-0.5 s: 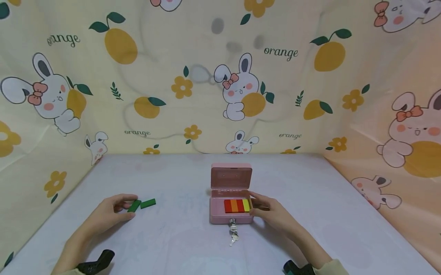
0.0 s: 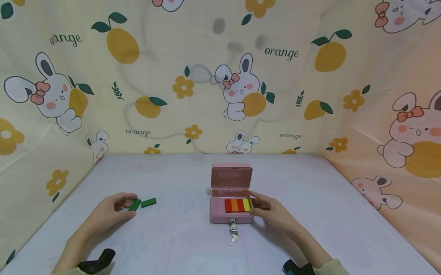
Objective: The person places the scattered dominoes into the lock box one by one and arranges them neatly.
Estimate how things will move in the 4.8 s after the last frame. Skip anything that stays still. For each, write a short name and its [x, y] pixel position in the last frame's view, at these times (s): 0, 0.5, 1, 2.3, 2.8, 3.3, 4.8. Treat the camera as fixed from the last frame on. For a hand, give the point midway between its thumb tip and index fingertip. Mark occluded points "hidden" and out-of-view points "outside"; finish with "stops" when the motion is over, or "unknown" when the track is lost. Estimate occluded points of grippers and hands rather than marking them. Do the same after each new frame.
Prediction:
green domino: [135, 205] [135, 203] [135, 201] [146, 200] [151, 201] [165, 201] [219, 199]
left hand: [143, 204] [143, 202] [143, 199] [154, 198] [158, 200] [173, 200] [227, 198]

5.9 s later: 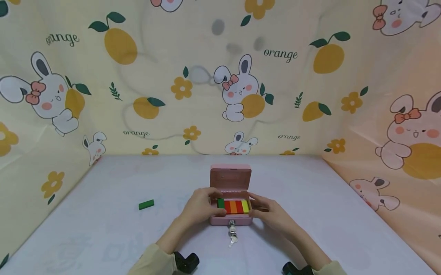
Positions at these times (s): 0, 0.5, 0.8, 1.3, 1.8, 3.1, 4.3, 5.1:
left hand: [230, 203] [230, 204] [230, 205] [228, 206] [228, 206] [229, 205] [228, 205] [220, 199]

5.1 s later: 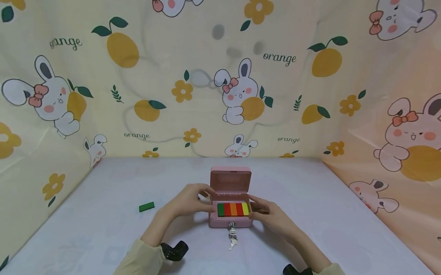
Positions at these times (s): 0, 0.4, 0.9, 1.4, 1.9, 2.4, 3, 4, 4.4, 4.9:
left hand: [220, 201] [194, 202] [152, 206] [153, 208] [154, 211] [155, 210] [155, 209] [156, 210] [157, 208] [159, 208]

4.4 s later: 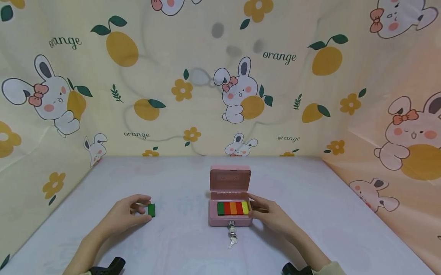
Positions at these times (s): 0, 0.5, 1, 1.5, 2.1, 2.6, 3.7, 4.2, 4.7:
green domino: [152, 210] [153, 208] [158, 208] [163, 209] [188, 201] [212, 203] [217, 207] stops
left hand: [157, 207] [158, 207] [163, 206] [168, 207] [193, 200] [217, 201] [225, 207] stops

